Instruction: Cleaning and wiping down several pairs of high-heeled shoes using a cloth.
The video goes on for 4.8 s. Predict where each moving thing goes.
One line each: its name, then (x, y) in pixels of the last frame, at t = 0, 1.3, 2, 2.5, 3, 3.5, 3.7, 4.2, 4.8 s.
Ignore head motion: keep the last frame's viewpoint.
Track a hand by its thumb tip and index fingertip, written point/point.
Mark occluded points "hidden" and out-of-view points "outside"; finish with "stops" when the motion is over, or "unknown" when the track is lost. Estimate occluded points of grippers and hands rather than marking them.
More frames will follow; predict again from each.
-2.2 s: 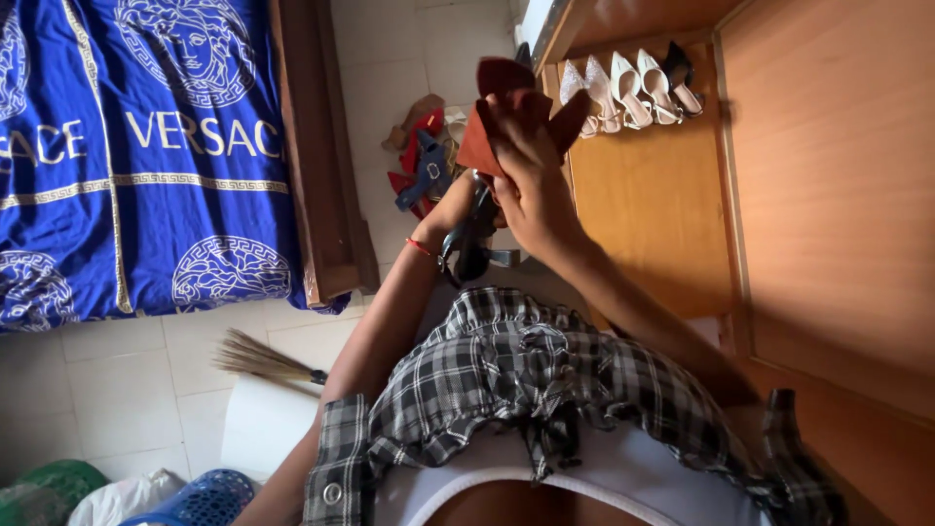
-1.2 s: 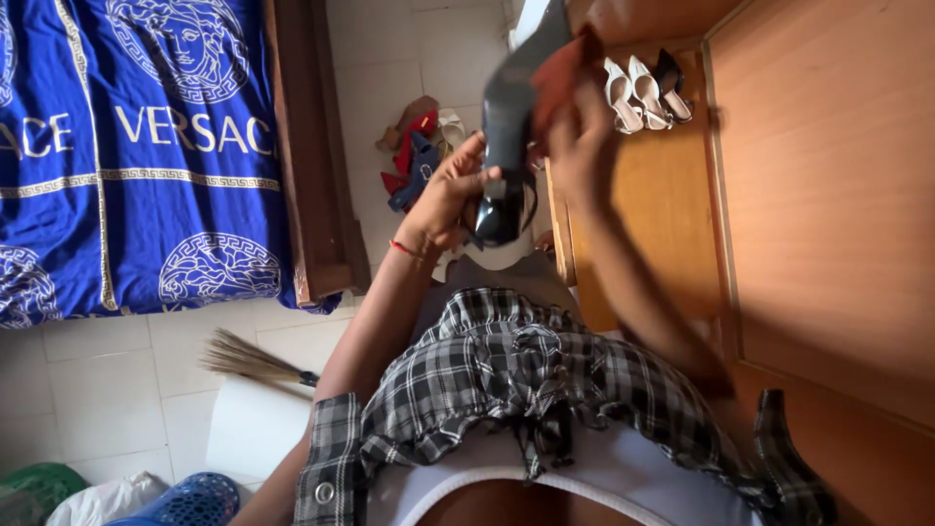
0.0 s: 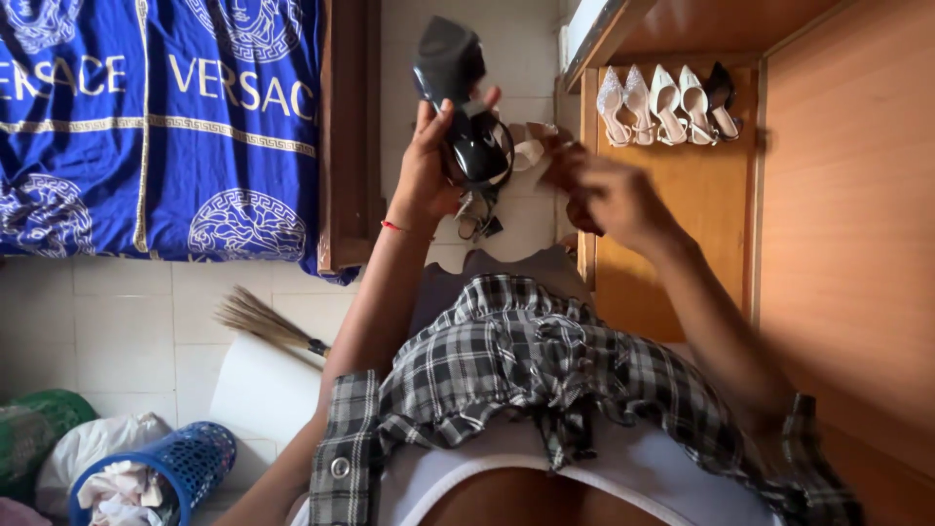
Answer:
black pointed high-heeled shoe: (465, 105) (536, 75) (550, 105) (539, 152) (474, 130) (500, 127) (491, 120) (503, 111) (437, 91)
rust-red cloth: (573, 183) (558, 169) (537, 204) (575, 183) (525, 201) (546, 156) (576, 140) (545, 166) (580, 162)
left hand: (445, 102)/(467, 82) (530, 143)/(506, 76) (549, 163)/(554, 119) (529, 175)/(536, 199) (479, 119)/(519, 123) (480, 117)/(519, 126) (477, 102)/(521, 122) (517, 145)/(511, 144) (459, 104)/(451, 87)
right hand: (578, 188)/(555, 185) (549, 165)/(559, 168) (535, 207)/(537, 219) (571, 163)/(560, 171) (528, 217)/(519, 210) (542, 144)/(530, 142) (576, 129)/(565, 124) (548, 180)/(540, 178) (575, 192)/(563, 165)

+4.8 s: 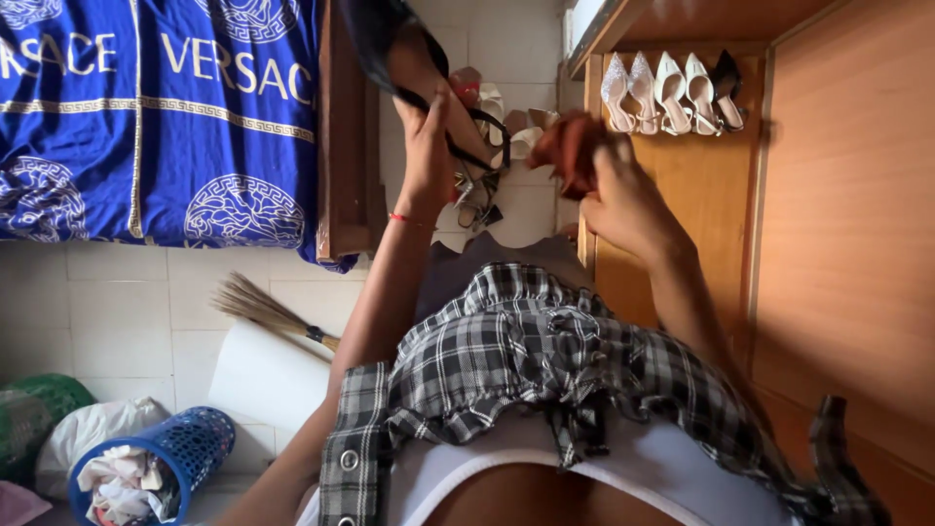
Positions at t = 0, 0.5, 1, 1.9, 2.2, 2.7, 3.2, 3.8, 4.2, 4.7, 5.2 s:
black pointed high-heeled shoe: (424, 80) (492, 86) (433, 101) (490, 102) (521, 112) (559, 63) (535, 52) (569, 101) (610, 81) (754, 134) (724, 198)
rust-red cloth: (573, 150) (501, 194) (577, 170) (567, 206) (720, 116) (557, 121) (544, 99) (798, 244) (779, 307) (700, 238) (648, 259)
left hand: (447, 93)/(438, 75) (489, 127)/(473, 92) (408, 94)/(465, 103) (516, 114)/(514, 107) (524, 113)/(545, 136) (528, 118)/(576, 114) (515, 124)/(532, 118) (575, 35)/(594, 36) (622, 55)/(621, 81) (722, 135)/(734, 161) (669, 199)/(668, 196)
right hand: (569, 181)/(556, 154) (509, 186)/(513, 184) (578, 165)/(561, 171) (564, 214)/(576, 227) (699, 138)/(714, 117) (556, 197)/(549, 173) (527, 129)/(527, 134) (817, 253)/(814, 245) (812, 307)/(802, 280) (739, 213)/(753, 191) (680, 264)/(663, 257)

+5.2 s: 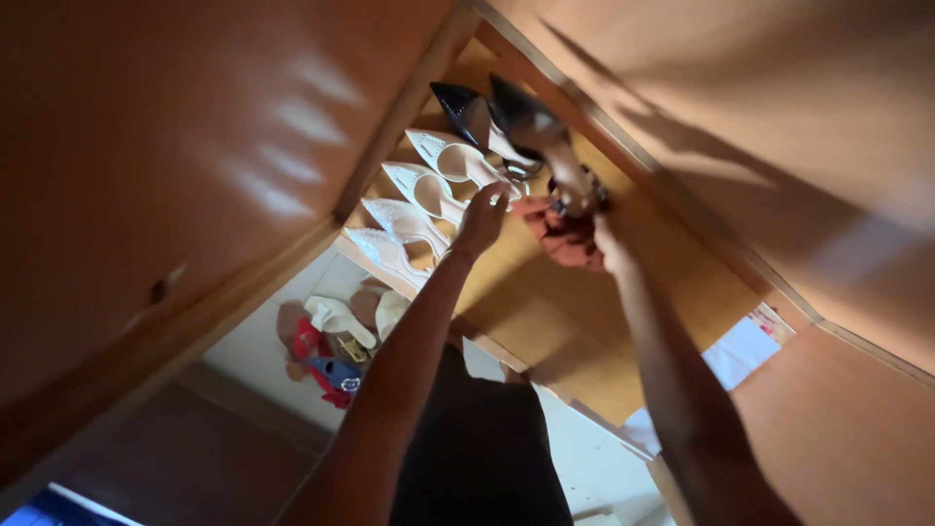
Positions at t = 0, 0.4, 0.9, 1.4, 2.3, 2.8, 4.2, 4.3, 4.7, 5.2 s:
black pointed high-heeled shoe: (545, 139) (526, 120) (525, 133) (514, 117) (451, 72) stops
rust-red cloth: (565, 234) (560, 198) (558, 213) (557, 196) (542, 308) (489, 260) (396, 401) (372, 384) (327, 299) (357, 336)
blue high-heeled shoe with jeweled buckle: (340, 378) (340, 378) (340, 378) (340, 378) (340, 378) (340, 378) (340, 378) (340, 378) (340, 378) (311, 373)
left hand: (507, 196)/(505, 187) (514, 201)/(507, 169) (510, 223)/(511, 194) (510, 217)/(511, 186) (460, 269)/(465, 258) (435, 330)/(439, 321) (333, 450)/(335, 439) (329, 440)/(330, 430) (322, 394)/(325, 388) (332, 350)/(330, 347)
right hand: (594, 208)/(576, 212) (567, 160)/(572, 155) (571, 166)/(585, 152) (567, 162)/(583, 147) (555, 274)/(552, 287) (486, 236)/(487, 234) (378, 377)/(378, 375) (354, 362)/(354, 359) (316, 280)/(316, 276) (351, 317)/(350, 314)

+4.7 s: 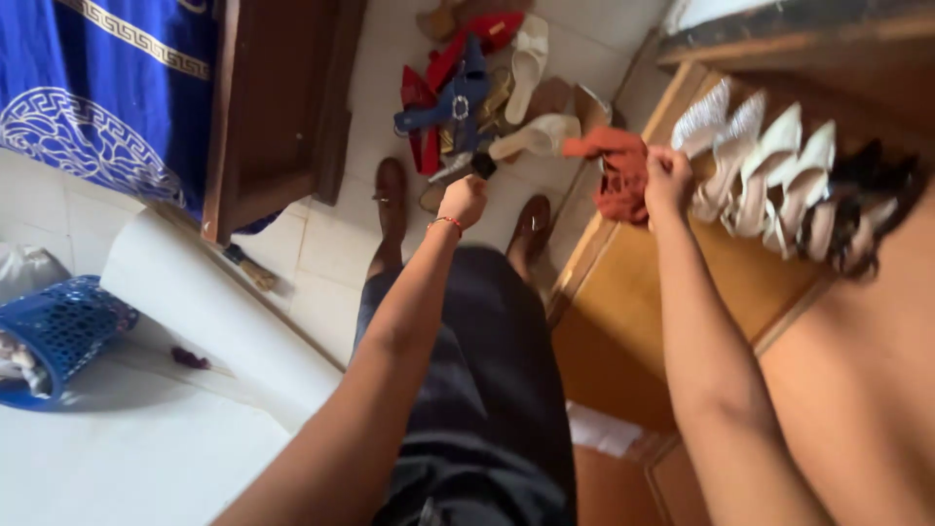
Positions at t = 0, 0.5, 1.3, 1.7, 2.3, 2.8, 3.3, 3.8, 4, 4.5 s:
rust-red cloth: (619, 172) (545, 186) (526, 236) (463, 405) hidden outside hidden hidden outside hidden
blue high-heeled shoe with jeweled buckle: (447, 110) (458, 125) (403, 119) (283, 347) hidden hidden outside outside outside hidden
left hand: (484, 188)/(485, 181) (484, 124)/(481, 113) (433, 115)/(433, 103) (235, 396)/(296, 278) unknown
right hand: (647, 154)/(651, 151) (569, 174)/(570, 169) (557, 228)/(558, 218) (508, 399)/(529, 361) unknown

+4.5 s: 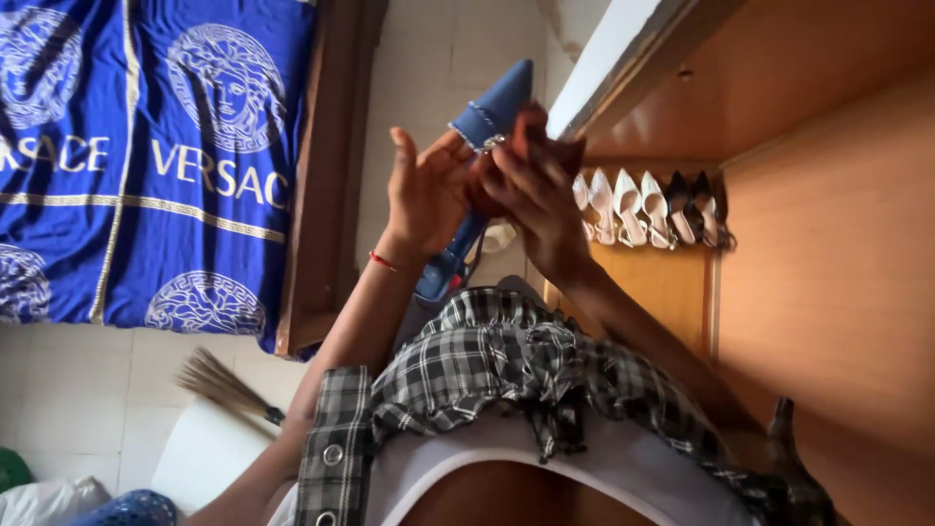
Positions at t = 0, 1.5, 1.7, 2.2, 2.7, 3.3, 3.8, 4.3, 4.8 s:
rust-red cloth: (533, 153) (499, 205) (483, 256) (488, 148) (553, 129) (660, 152) (541, 180) (578, 151) (614, 146)
blue high-heeled shoe with jeweled buckle: (482, 146) (495, 90) (447, 49) (451, 61) (516, 109) (459, 130) (493, 141) (564, 138) (530, 116)
left hand: (393, 131)/(491, 120) (486, 153)/(512, 64) (423, 105)/(436, 23) (360, 77)/(435, 31) (448, 111)/(501, 99) (503, 162)/(497, 124) (508, 239)/(526, 218) (529, 240)/(502, 136) (514, 219)/(482, 148)
right hand: (505, 203)/(495, 170) (505, 180)/(505, 156) (486, 241)/(481, 227) (503, 198)/(499, 184) (526, 133)/(550, 82) (667, 140)/(681, 116) (545, 169)/(532, 151) (550, 153)/(556, 151) (634, 159)/(630, 138)

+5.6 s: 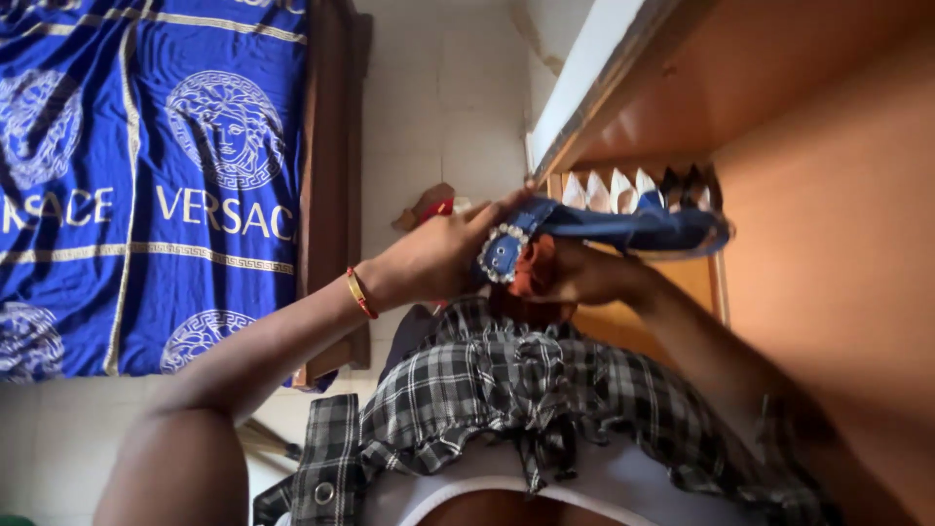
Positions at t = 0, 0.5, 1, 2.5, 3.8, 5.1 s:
rust-red cloth: (533, 278) (543, 162) (518, 204) (557, 211) (532, 234) (507, 203)
blue high-heeled shoe with jeweled buckle: (577, 229) (519, 122) (464, 144) (466, 168) (384, 155) (395, 159)
left hand: (491, 289)/(518, 180) (526, 227)/(460, 127) (479, 242)/(416, 160) (388, 194)/(429, 175) (312, 124)/(364, 101) (344, 135)/(371, 129)
right hand: (530, 299)/(518, 281) (533, 174)/(531, 135) (532, 220)/(530, 211) (569, 174)/(577, 149) (536, 202)/(509, 205) (544, 190)/(535, 205)

